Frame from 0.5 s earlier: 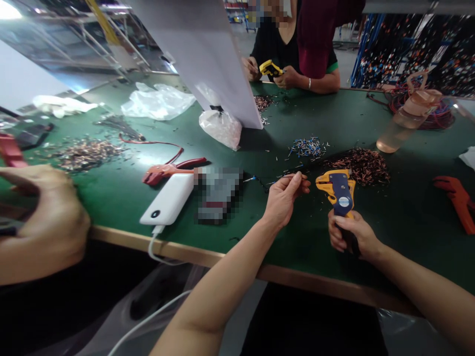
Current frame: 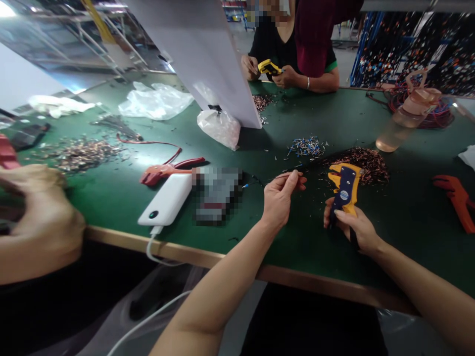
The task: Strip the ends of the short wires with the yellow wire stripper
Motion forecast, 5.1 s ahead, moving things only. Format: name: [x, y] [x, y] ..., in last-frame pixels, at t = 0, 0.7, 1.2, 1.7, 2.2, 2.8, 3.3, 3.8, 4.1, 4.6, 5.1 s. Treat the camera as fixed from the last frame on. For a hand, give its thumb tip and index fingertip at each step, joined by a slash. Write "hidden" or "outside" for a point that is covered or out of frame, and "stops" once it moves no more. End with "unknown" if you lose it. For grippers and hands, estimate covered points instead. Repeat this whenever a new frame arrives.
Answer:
yellow wire stripper: [345, 195] [345, 195] [340, 196] [347, 196] [339, 198] [341, 201] [343, 202] [344, 199] [341, 197] [335, 205] [343, 204]
short black wire with blue and white tip: [273, 179] [276, 189] [280, 192] [279, 192] [273, 180] stops
left hand: [299, 171]/[302, 176] [311, 184]/[314, 189] [316, 186]/[319, 190] [317, 188]/[320, 192] [301, 172]/[303, 178] [310, 178]/[310, 183] [310, 178]/[310, 184] [302, 173]/[303, 179] stops
right hand: [333, 212]/[327, 204] [330, 211]/[328, 202] [326, 214]/[326, 205] [333, 205]/[336, 215] [333, 215]/[322, 215] [334, 218]/[327, 223] [333, 218]/[338, 231] [335, 216]/[323, 211] [328, 213]/[324, 207] [326, 225]/[319, 218] [332, 223]/[329, 225]

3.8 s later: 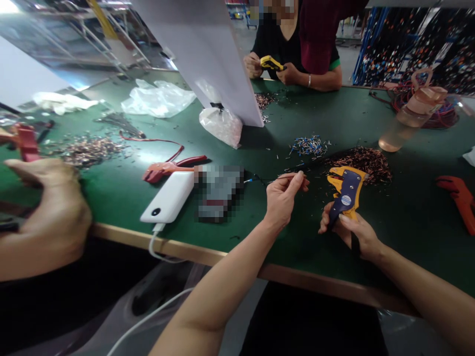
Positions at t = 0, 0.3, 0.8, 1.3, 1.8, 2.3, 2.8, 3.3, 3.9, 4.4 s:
yellow wire stripper: [347, 199] [343, 197] [337, 205] [346, 204] [343, 197] [344, 197] [340, 199] [345, 198] [342, 200] [342, 204]
short black wire with blue and white tip: [275, 179] [274, 182] [274, 180] [276, 179] [275, 180] [282, 180] [286, 181] [288, 185] [277, 179] [280, 180]
left hand: [305, 172]/[305, 179] [306, 177]/[306, 183] [306, 175]/[305, 181] [307, 175]/[307, 182] [306, 178]/[306, 185] [315, 186]/[314, 196] [319, 187]/[319, 196] [323, 190]/[322, 201] [309, 175]/[307, 182] [315, 179]/[312, 185]
right hand: [338, 216]/[326, 211] [331, 213]/[326, 207] [329, 225]/[321, 218] [334, 223]/[331, 225] [331, 214]/[326, 207] [332, 214]/[327, 205] [327, 218]/[324, 208] [330, 211]/[337, 225] [338, 220]/[325, 216] [337, 225]/[326, 225]

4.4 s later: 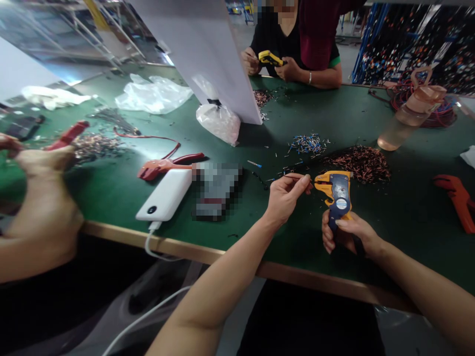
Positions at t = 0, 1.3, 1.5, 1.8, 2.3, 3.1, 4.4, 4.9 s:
yellow wire stripper: [341, 202] [338, 200] [339, 200] [347, 195] [342, 198] [360, 187] [357, 188] [345, 194]
short black wire with blue and white tip: [279, 178] [280, 183] [280, 184] [283, 184] [291, 186] [290, 185] [295, 181] [280, 171]
left hand: [314, 177]/[311, 183] [316, 181]/[314, 192] [316, 181]/[314, 192] [317, 185]/[315, 195] [326, 190]/[324, 201] [327, 188]/[322, 198] [323, 184]/[318, 190] [303, 168]/[301, 175]
right hand: [336, 223]/[325, 223] [325, 221]/[323, 212] [325, 219]/[324, 209] [331, 211]/[328, 203] [326, 215]/[325, 206] [344, 199]/[339, 198] [346, 206]/[336, 195] [342, 215]/[326, 205]

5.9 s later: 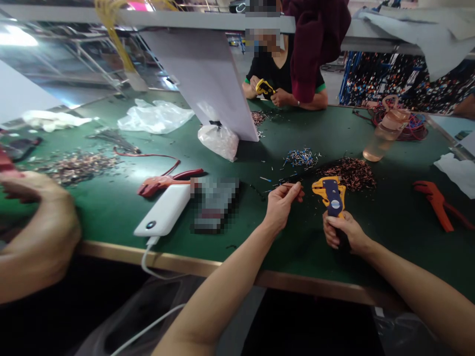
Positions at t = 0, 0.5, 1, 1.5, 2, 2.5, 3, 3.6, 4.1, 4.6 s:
yellow wire stripper: [335, 203] [331, 200] [335, 198] [331, 199] [335, 200] [382, 180] [350, 183] [351, 181] [349, 181] [346, 183]
short black wire with blue and white tip: [281, 185] [275, 184] [277, 186] [287, 190] [292, 194] [289, 191] [296, 191] stops
left hand: [303, 183]/[300, 190] [298, 181]/[296, 188] [300, 185]/[299, 191] [311, 190]/[308, 198] [316, 194]/[313, 204] [310, 189]/[305, 195] [314, 194]/[305, 196] stops
right hand: [326, 220]/[326, 224] [322, 219]/[319, 211] [324, 216]/[321, 207] [319, 218]/[319, 209] [321, 211]/[325, 218] [357, 186]/[361, 182] [338, 193]/[348, 181] [339, 192]/[347, 183] [338, 194]/[346, 184] [338, 196]/[345, 185]

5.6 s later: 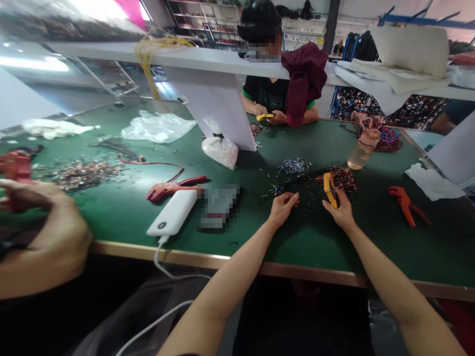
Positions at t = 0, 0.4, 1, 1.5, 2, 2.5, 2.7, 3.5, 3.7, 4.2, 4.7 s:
yellow wire stripper: [330, 192] [330, 195] [326, 206] [323, 208] [326, 211] stops
left hand: [301, 194]/[298, 200] [296, 187]/[295, 195] [296, 183]/[297, 191] [300, 186]/[301, 194] [303, 188]/[304, 197] stops
right hand: [323, 200]/[329, 187] [323, 205]/[329, 194] [323, 218]/[315, 211] [321, 221]/[311, 214] [318, 223]/[315, 221] [315, 226]/[314, 226] [317, 224]/[314, 222] [315, 225]/[315, 225] [313, 225]/[316, 226] [321, 225]/[314, 218] [316, 228]/[314, 226]

